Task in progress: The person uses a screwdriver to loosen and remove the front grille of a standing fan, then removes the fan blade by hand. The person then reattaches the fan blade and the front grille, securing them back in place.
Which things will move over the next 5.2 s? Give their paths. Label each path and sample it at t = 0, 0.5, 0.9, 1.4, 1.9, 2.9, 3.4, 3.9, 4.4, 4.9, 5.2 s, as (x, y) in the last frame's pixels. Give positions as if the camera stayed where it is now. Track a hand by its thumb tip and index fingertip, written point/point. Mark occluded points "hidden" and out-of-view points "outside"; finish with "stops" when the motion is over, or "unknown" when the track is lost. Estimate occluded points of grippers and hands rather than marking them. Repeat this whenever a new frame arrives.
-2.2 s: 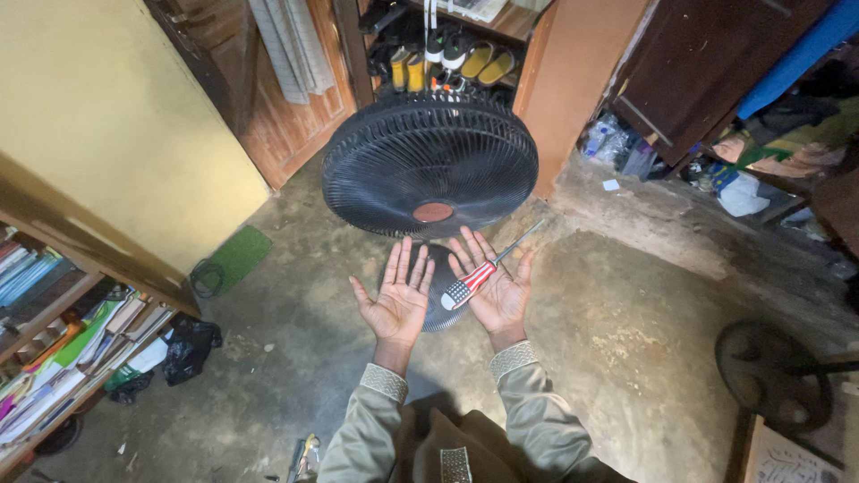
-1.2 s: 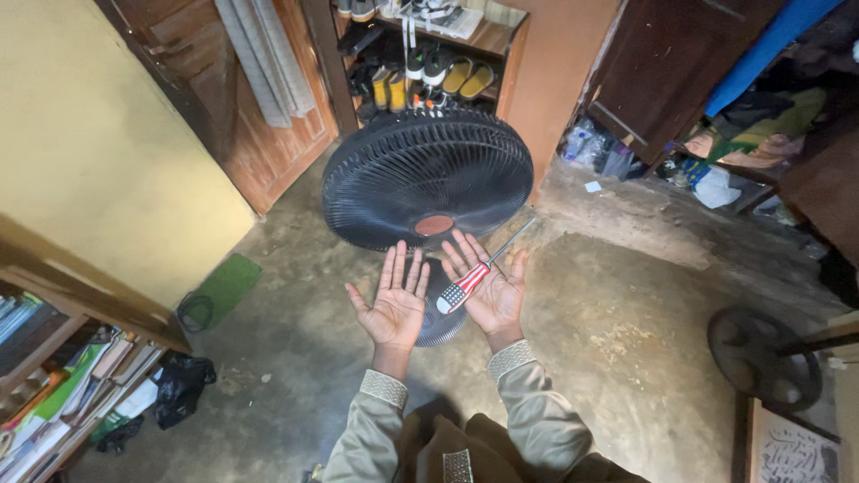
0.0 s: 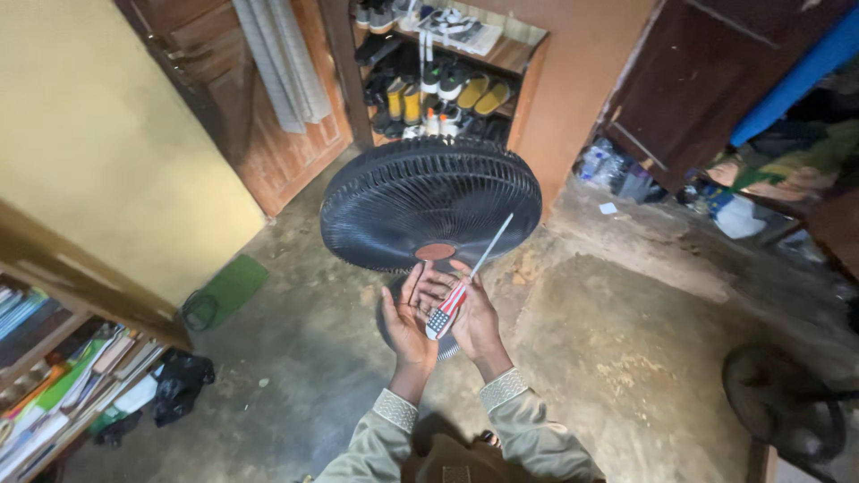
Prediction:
screwdriver with stars-and-stripes handle: (463, 286) (484, 205) (450, 222) (446, 232) (445, 233) (445, 233) (448, 237) (452, 238) (450, 235) (453, 233) (459, 229)
left hand: (381, 289)/(421, 264) (417, 219)/(384, 178) (423, 212)/(393, 167) (430, 207)/(396, 153) (429, 211)/(394, 151) (423, 217)/(407, 152) (430, 217)/(407, 154) (426, 215)/(405, 154) stops
right hand: (469, 274)/(451, 260) (472, 202)/(474, 175) (449, 253)/(453, 201) (444, 257)/(446, 214) (443, 258)/(445, 216) (451, 235)/(446, 215) (450, 263)/(462, 226) (470, 250)/(458, 228) (464, 243)/(452, 260) (456, 246)/(469, 236) (462, 253)/(472, 220)

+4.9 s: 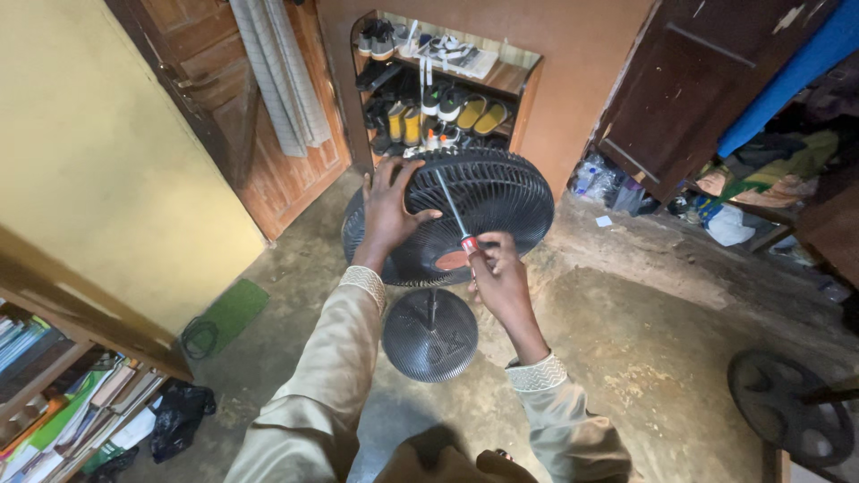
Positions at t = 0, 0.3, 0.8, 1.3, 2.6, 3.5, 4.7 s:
right hand: (471, 251)/(482, 241) (477, 257)/(484, 226) (472, 245)/(454, 255) (474, 249)/(462, 241) (470, 250)/(473, 242) (488, 253)/(464, 252) (479, 253)/(486, 236)

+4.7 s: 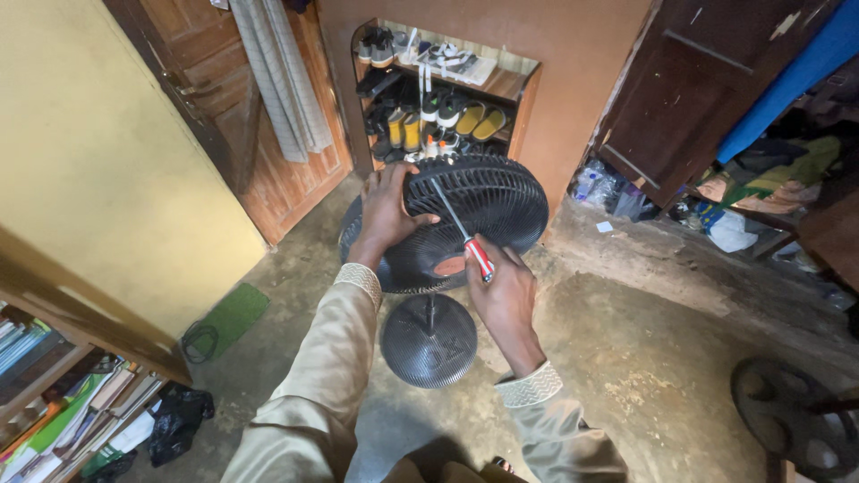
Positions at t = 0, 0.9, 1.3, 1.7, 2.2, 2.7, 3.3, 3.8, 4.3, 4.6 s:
right hand: (473, 255)/(480, 238) (471, 260)/(460, 259) (465, 263)/(474, 239) (480, 258)/(466, 267) (468, 257)/(464, 248) (475, 265)/(467, 273) (477, 266)/(464, 270) (477, 265)/(468, 260) (468, 266)/(478, 245) (477, 263)/(463, 268)

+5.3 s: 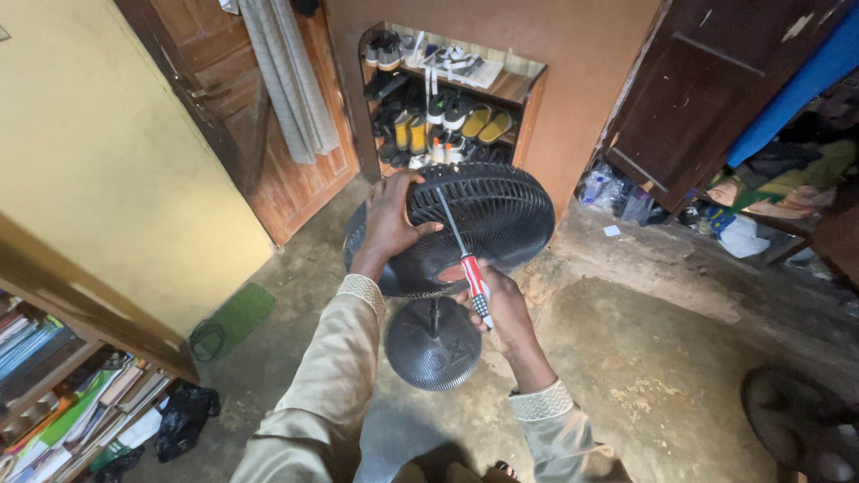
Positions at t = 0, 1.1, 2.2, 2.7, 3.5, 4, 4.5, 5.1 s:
right hand: (486, 268)/(467, 276) (479, 275)/(490, 256) (475, 273)/(469, 263) (475, 278)/(469, 267) (470, 269)/(462, 263) (469, 271)/(464, 259) (471, 270)/(463, 261) (480, 269)/(471, 258)

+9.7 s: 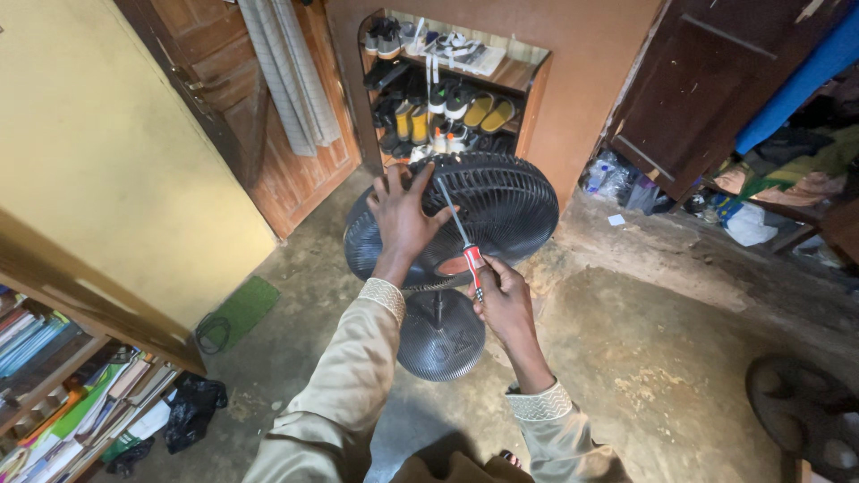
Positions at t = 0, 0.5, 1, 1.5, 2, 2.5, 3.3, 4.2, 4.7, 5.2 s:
right hand: (481, 265)/(472, 258) (483, 260)/(469, 260) (485, 259)/(470, 254) (471, 263)/(487, 232) (471, 269)/(502, 241) (485, 264)/(488, 244) (488, 262)/(493, 238) (481, 262)/(495, 233) (487, 251)/(462, 258) (470, 258)/(459, 262)

